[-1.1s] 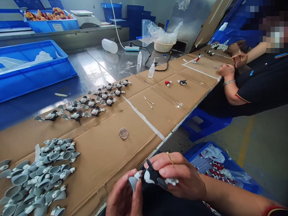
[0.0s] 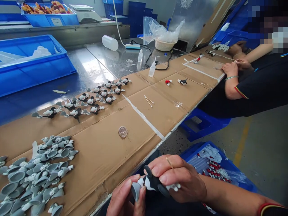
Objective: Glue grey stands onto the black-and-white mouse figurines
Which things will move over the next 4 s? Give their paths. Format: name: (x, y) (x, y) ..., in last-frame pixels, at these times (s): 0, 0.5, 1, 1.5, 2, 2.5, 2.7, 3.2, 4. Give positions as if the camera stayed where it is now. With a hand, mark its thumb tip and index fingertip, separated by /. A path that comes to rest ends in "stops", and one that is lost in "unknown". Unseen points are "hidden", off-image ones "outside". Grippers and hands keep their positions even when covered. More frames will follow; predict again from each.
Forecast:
black-and-white mouse figurine: (154, 182) (156, 186) (155, 181) (155, 177) (156, 180) (155, 178) (155, 175) (154, 148) (159, 140)
grey cone-shaped stand: (137, 188) (138, 192) (138, 188) (140, 186) (141, 188) (140, 187) (139, 184) (136, 158) (143, 148)
wooden cotton swab: (170, 163) (174, 166) (173, 162) (173, 158) (174, 159) (173, 157) (171, 155) (159, 125) (165, 120)
left hand: (140, 184)/(131, 179) (141, 185)/(132, 181) (140, 182)/(131, 177) (139, 180)/(132, 176) (140, 183)/(137, 176) (141, 182)/(135, 175) (140, 180)/(133, 174) (141, 168)/(120, 153) (144, 158)/(127, 143)
right hand: (169, 185)/(162, 183) (168, 188)/(165, 190) (171, 185)/(163, 184) (161, 178)/(165, 178) (165, 181)/(165, 181) (160, 178)/(164, 180) (157, 176)/(163, 175) (154, 156)/(156, 143) (159, 148)/(161, 135)

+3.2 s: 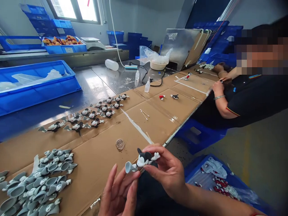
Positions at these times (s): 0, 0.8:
black-and-white mouse figurine: (145, 158) (150, 151)
grey cone-shaped stand: (130, 167) (137, 159)
wooden cotton swab: (149, 137) (155, 133)
left hand: (134, 177)/(117, 163) (137, 168)/(123, 154)
right hand: (145, 165)/(146, 153) (150, 158)/(151, 147)

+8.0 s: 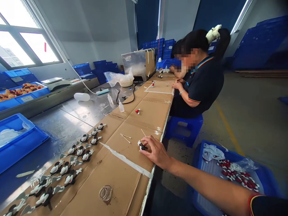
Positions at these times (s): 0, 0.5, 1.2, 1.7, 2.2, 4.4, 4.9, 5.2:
wooden cotton swab: (144, 133) (140, 133) (135, 135) (142, 129) (142, 131) (129, 140) (127, 141) (127, 143)
black-and-white mouse figurine: (143, 146) (142, 151) (141, 149) (141, 148) (139, 153) (134, 153) (133, 153) (131, 154)
right hand: (140, 150)/(141, 141) (144, 145)/(139, 141) (141, 156)/(136, 144) (147, 137)/(142, 137) (149, 146)/(142, 140) (134, 158)/(132, 152) stops

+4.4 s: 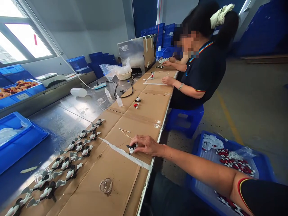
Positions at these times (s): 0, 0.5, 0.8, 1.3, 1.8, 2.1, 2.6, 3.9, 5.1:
wooden cotton swab: (127, 135) (125, 136) (125, 138) (128, 136) (126, 145) (119, 166) hidden (100, 186) (100, 184)
right hand: (132, 152)/(130, 146) (132, 152)/(130, 146) (131, 152)/(129, 145) (130, 150)/(127, 144) (133, 155)/(127, 161) (131, 176)/(119, 187) (128, 183)/(116, 192) (98, 185)/(103, 183) (96, 182)/(103, 177)

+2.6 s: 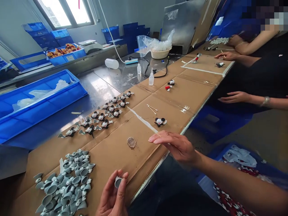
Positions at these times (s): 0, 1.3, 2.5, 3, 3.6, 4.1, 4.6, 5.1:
wooden cotton swab: hidden (135, 136) (134, 135) (132, 147) (131, 151) (131, 154) (132, 138) (132, 137)
grey cone-shaped stand: (118, 182) (122, 164) (125, 160) (126, 162) stops
left hand: (123, 178)/(115, 172) (123, 166)/(118, 160) (127, 162)/(123, 158) stops
right hand: (163, 142)/(154, 143) (134, 135)/(136, 136) (133, 132)/(135, 132) (132, 143)/(135, 142) (128, 150)/(131, 149) (128, 156)/(129, 157) (130, 138)/(131, 140) (129, 136)/(131, 137)

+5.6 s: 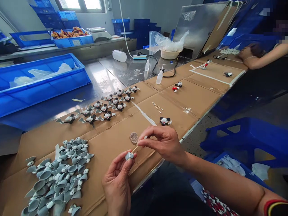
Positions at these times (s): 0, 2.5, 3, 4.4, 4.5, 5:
wooden cotton swab: (139, 145) (172, 122) (177, 138) (185, 148) (186, 149) (180, 147)
black-and-white mouse figurine: (165, 121) (171, 137) (175, 152) (178, 163) (179, 165) (179, 170)
grey cone-shaped stand: (130, 157) (152, 162) (153, 165) (157, 171) (158, 171) (157, 173)
left hand: (131, 157)/(127, 152) (156, 164)/(146, 157) (155, 167)/(145, 160) (158, 173)/(151, 167) (159, 173)/(153, 168) (160, 175)/(154, 169)
right hand: (136, 141)/(139, 143) (169, 140)/(170, 133) (172, 157)/(176, 151) (176, 164)/(180, 160) (176, 166)/(181, 162) (175, 171)/(181, 166)

